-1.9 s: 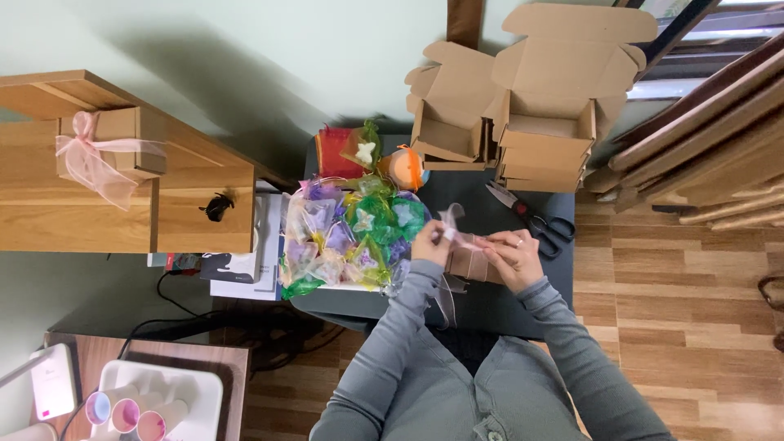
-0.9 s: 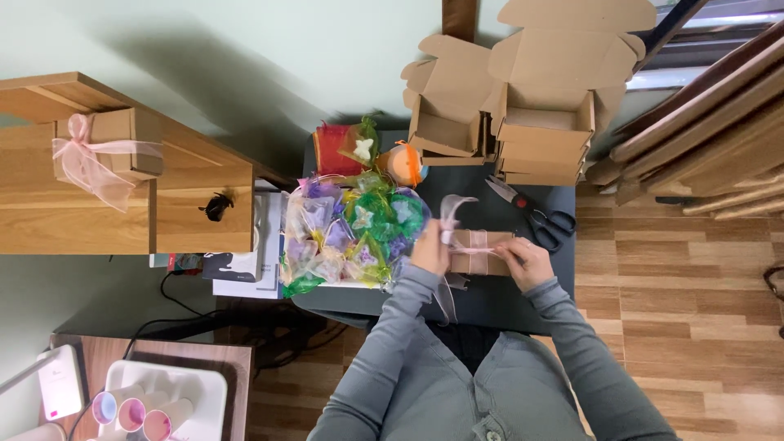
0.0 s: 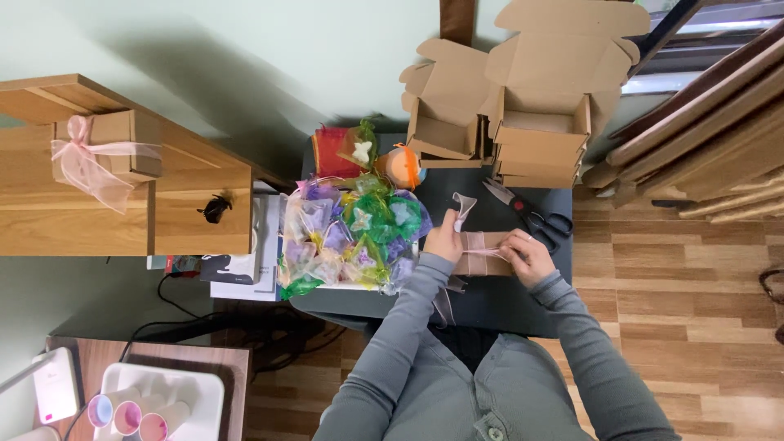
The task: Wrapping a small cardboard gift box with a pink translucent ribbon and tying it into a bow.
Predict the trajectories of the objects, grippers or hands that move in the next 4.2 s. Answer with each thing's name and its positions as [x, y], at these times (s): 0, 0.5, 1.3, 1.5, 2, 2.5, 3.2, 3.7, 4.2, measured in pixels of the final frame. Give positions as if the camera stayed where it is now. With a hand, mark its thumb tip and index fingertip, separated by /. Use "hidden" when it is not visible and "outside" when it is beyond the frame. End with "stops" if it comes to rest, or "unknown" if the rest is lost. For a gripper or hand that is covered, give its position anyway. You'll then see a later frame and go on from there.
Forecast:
small closed cardboard gift box: [483, 254] [483, 254] [483, 254] [483, 254] [483, 254] [483, 254] [476, 251] [489, 238] [496, 233]
pink translucent ribbon: [477, 250] [476, 244] [479, 243] [478, 242] [481, 247] [482, 241] [470, 246] [470, 239] [477, 233]
left hand: [455, 230]/[456, 216] [468, 233]/[466, 226] [479, 251]/[475, 237] [471, 244]/[469, 236] [473, 248]/[477, 240] [466, 248]/[463, 232] [450, 239]/[433, 212] [446, 233]/[423, 205] [470, 250]/[468, 218]
right hand: [502, 250]/[503, 249] [494, 249]/[493, 250] [487, 240]/[484, 239] [491, 242]/[489, 236] [496, 253]/[498, 247] [512, 244]/[512, 237] [478, 281]/[467, 226] [494, 248]/[503, 209] [508, 229]/[497, 208]

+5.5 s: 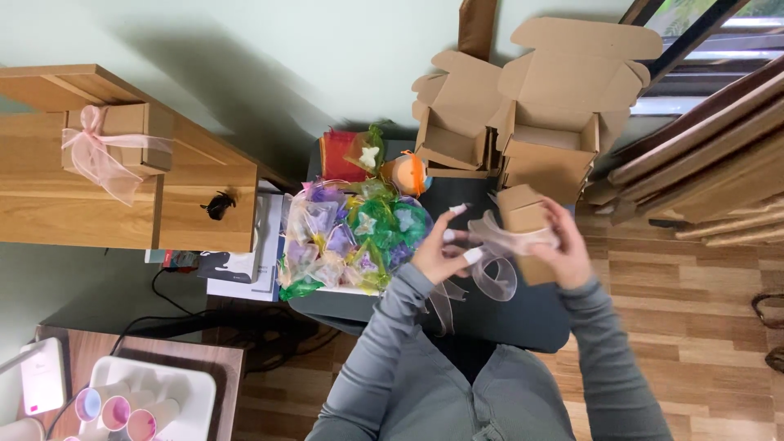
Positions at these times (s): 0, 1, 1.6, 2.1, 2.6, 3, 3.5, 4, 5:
small closed cardboard gift box: [529, 234] [483, 300] [462, 224] [491, 231] [484, 206] [491, 240] [492, 253] [491, 258] [498, 252]
pink translucent ribbon: [496, 245] [518, 239] [519, 274] [522, 296] [517, 285] [502, 307] [514, 309] [518, 304] [450, 242]
left hand: [476, 255]/[461, 210] [481, 292]/[487, 251] [441, 222]/[444, 212] [480, 239]/[455, 228] [472, 230]/[480, 227] [479, 261]/[481, 259] [453, 236]/[481, 252] [453, 239]/[453, 233] [412, 216]/[403, 210]
right hand: [540, 247]/[548, 202] [555, 215]/[545, 217] [530, 248]/[534, 255] [529, 290]/[534, 292] [533, 234]/[528, 228] [495, 267]/[493, 254] [501, 255]/[495, 257] [501, 262]/[493, 265] [513, 253]/[503, 254]

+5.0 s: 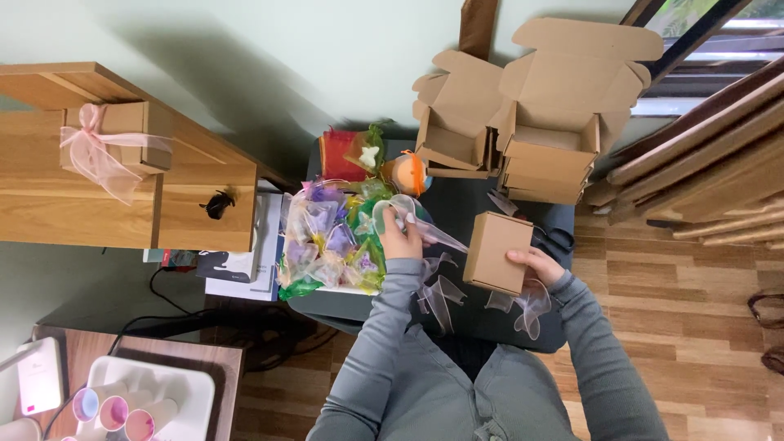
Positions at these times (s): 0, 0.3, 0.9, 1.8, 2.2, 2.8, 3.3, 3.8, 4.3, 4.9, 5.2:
small closed cardboard gift box: [499, 252] [504, 250] [496, 263] [484, 247] stops
pink translucent ribbon: [451, 241] [450, 242] [527, 305] [505, 293] [518, 276] [528, 260] [523, 227] [520, 228] [505, 244] [491, 262] [489, 249]
left hand: [412, 216]/[404, 210] [422, 225]/[411, 218] [476, 260]/[487, 243] [433, 235]/[427, 232] [428, 227]/[417, 225] [439, 225]/[441, 219] [474, 225]/[471, 218] [513, 228]/[522, 213] [482, 248]/[484, 223] [483, 251]/[485, 244] [480, 242]/[483, 248]
right hand: [514, 253]/[504, 253] [517, 252]/[505, 248] [513, 271]/[497, 242] [493, 250]/[508, 234] [534, 277]/[533, 251] [578, 261]/[551, 235] [545, 222]/[541, 216] [492, 256]/[490, 260] [499, 237]/[489, 244] [484, 259]/[478, 252] [491, 260]/[480, 256]

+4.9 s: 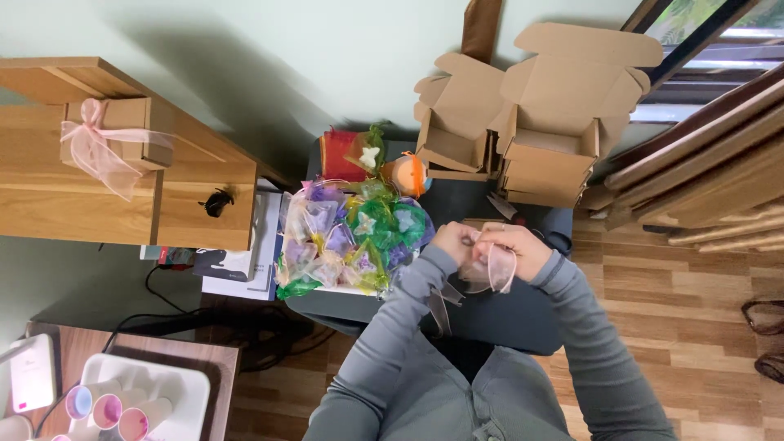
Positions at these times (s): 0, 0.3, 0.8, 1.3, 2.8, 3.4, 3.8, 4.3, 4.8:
pink translucent ribbon: [490, 261] [488, 249] [477, 229] [472, 245] [492, 252] [488, 254] [483, 251] [486, 246] [485, 242]
left hand: [482, 251]/[484, 244] [479, 242]/[482, 248] [459, 221]/[460, 221] [391, 215]/[393, 215] [487, 262]/[497, 234] [474, 239]/[477, 238] [480, 230]/[486, 224] [479, 233]/[483, 218] [476, 254]/[479, 229]
right hand: [483, 258]/[478, 251] [490, 259]/[479, 255] [504, 242]/[487, 245] [554, 240]/[543, 260] [506, 264]/[506, 243] [500, 263]/[507, 262] [499, 265]/[502, 265] [505, 249]/[510, 246] [505, 243]/[505, 234]

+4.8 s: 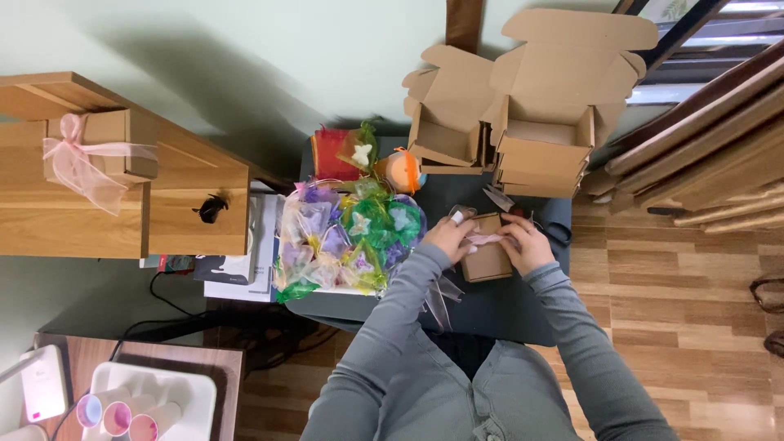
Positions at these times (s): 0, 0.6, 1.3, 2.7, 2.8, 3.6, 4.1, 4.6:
left hand: [473, 251]/[475, 225] [456, 261]/[466, 226] [441, 257]/[440, 250] [468, 260]/[471, 250] [468, 257]/[472, 246] [453, 245]/[445, 208] [463, 207]/[442, 168] [453, 242]/[459, 227]
right hand: [501, 239]/[501, 230] [500, 239]/[501, 232] [510, 240]/[509, 235] [505, 244]/[499, 252] [508, 240]/[503, 249] [542, 221]/[536, 239] [480, 226]/[476, 222] [487, 239]/[484, 226]

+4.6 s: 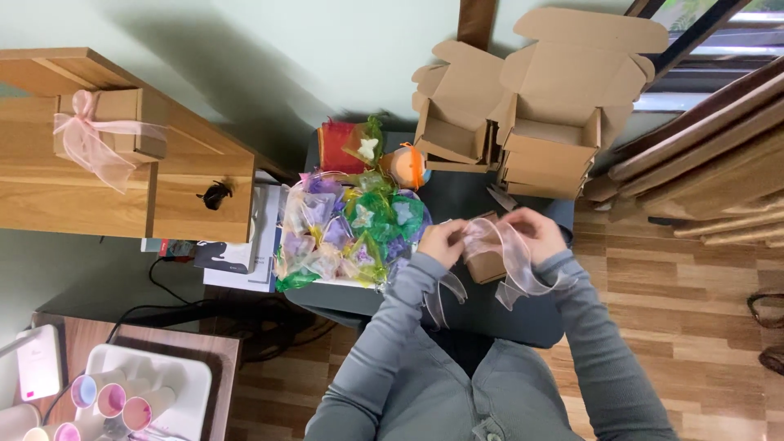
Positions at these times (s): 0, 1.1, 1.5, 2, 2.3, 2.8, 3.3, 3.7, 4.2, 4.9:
small closed cardboard gift box: [485, 247] [491, 253] [492, 258] [490, 255] [491, 255] [493, 256] stops
pink translucent ribbon: [500, 246] [493, 255] [484, 264] stops
left hand: [462, 240]/[469, 225] [475, 225]/[478, 217] [466, 255]/[460, 252] [458, 249]/[452, 247] [444, 253]/[441, 250] [445, 251]/[443, 249] [469, 258]/[475, 256] [480, 241]/[487, 240] [474, 240]/[484, 232] [493, 252]/[497, 242]
right hand: [498, 238]/[495, 226] [511, 266]/[515, 269] [518, 243]/[523, 244] [523, 253]/[527, 255] [527, 254]/[529, 258] [532, 251]/[533, 254] [526, 263]/[517, 267] [522, 255]/[510, 248] [522, 244]/[512, 242] [505, 250]/[505, 244]

